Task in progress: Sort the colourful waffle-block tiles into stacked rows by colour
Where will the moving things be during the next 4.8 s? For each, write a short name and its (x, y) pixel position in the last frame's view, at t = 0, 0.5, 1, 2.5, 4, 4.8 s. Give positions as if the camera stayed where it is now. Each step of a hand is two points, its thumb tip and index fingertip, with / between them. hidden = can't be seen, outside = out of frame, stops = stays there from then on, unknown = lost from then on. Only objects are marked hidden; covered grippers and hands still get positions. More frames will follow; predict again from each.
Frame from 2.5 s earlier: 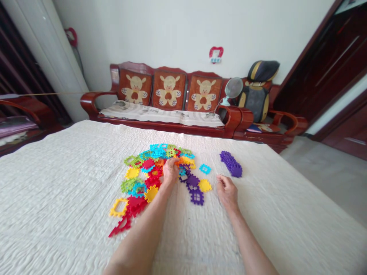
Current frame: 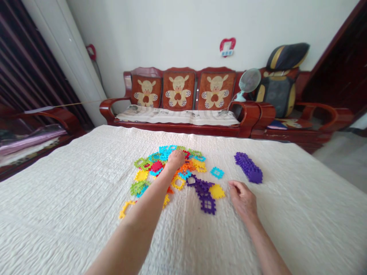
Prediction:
purple open-frame tile: hidden (185, 154) (182, 152) (209, 180) (210, 179) (219, 174)
left hand: (182, 159)/(184, 160) (182, 164)/(184, 164) (177, 151)/(176, 156) (172, 177)/(172, 174) (199, 171)/(202, 172) (199, 171)/(202, 172)
right hand: (232, 186)/(228, 183) (232, 185)/(228, 183) (232, 185)/(228, 183) (231, 186)/(228, 183) (215, 178)/(219, 185) (224, 172)/(225, 175)

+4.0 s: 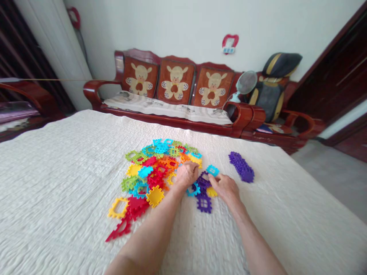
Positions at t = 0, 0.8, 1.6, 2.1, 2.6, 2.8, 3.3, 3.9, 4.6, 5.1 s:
purple open-frame tile: (206, 176) (216, 172) (234, 184) (231, 187) (237, 189) (242, 185) (251, 178) stops
right hand: (211, 175)/(214, 183) (221, 171)/(220, 174) (240, 187)/(238, 185) (234, 186)/(237, 191) (240, 187)/(239, 188) (245, 184)/(244, 183) (254, 178)/(254, 177) (244, 178)/(254, 174) (244, 179)/(255, 173) (215, 185)/(214, 183)

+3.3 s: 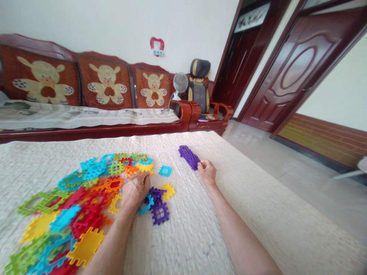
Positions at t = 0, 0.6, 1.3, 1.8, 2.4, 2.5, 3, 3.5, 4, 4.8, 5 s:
purple triangle tile: (158, 192) (158, 192) (158, 192) (158, 192) (158, 189) (160, 185) (175, 174) (173, 178) (174, 180) (197, 166) (199, 167)
right hand: (200, 163)/(200, 162) (193, 167)/(199, 160) (193, 167)/(199, 159) (168, 186)/(167, 185) (168, 188)/(163, 187) (171, 185)/(167, 183) (183, 176)/(184, 176) (177, 180)/(173, 175) (181, 181)/(172, 181) (196, 166)/(194, 163) (199, 167)/(196, 164)

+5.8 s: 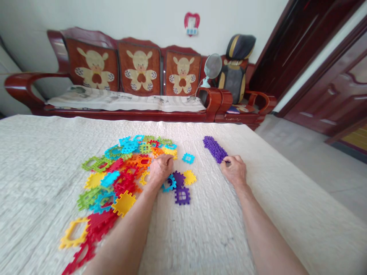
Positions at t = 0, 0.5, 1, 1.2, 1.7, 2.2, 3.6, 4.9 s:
solid purple square tile: (179, 180) (179, 180) (178, 181) (179, 181) (196, 157) (200, 165) (198, 165) (224, 159)
right hand: (224, 161)/(223, 160) (201, 164)/(198, 163) (180, 178)/(180, 176) (182, 175)/(181, 176) (203, 160)/(202, 159) (206, 167)/(203, 160) (194, 167)/(197, 164) (220, 163)/(227, 153)

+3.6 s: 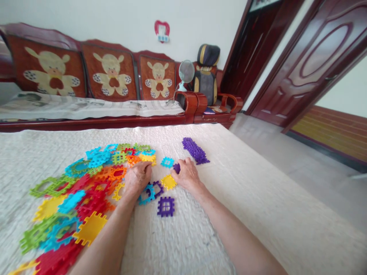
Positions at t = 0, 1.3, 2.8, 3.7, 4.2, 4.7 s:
purple triangle tile: (204, 161) (204, 161) (204, 161) hidden hidden (188, 173)
solid purple square tile: (177, 168) (201, 158) (198, 161) (201, 160) (204, 162) (198, 162)
right hand: (174, 170)/(178, 167) (199, 163)/(204, 152) (166, 214)/(158, 203) (197, 163)/(206, 152) (200, 164)/(208, 156) (194, 167)/(199, 156)

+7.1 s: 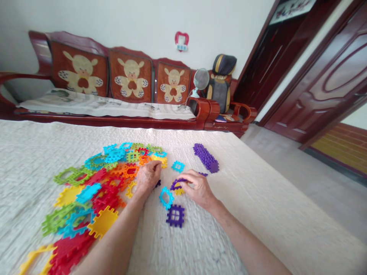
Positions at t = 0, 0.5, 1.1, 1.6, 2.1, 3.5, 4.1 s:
purple four-pane window tile: (175, 216) (175, 216) (175, 216) (175, 216) (175, 216) (183, 211) (188, 202)
purple arch-hole tile: (179, 184) (184, 182) (192, 175) (217, 167) (214, 167) stops
right hand: (182, 183)/(176, 181) (194, 188)/(182, 175) (190, 181)/(188, 166) (212, 169)/(220, 158) (211, 169)/(218, 158) (187, 205)/(183, 206) (192, 210)/(187, 197)

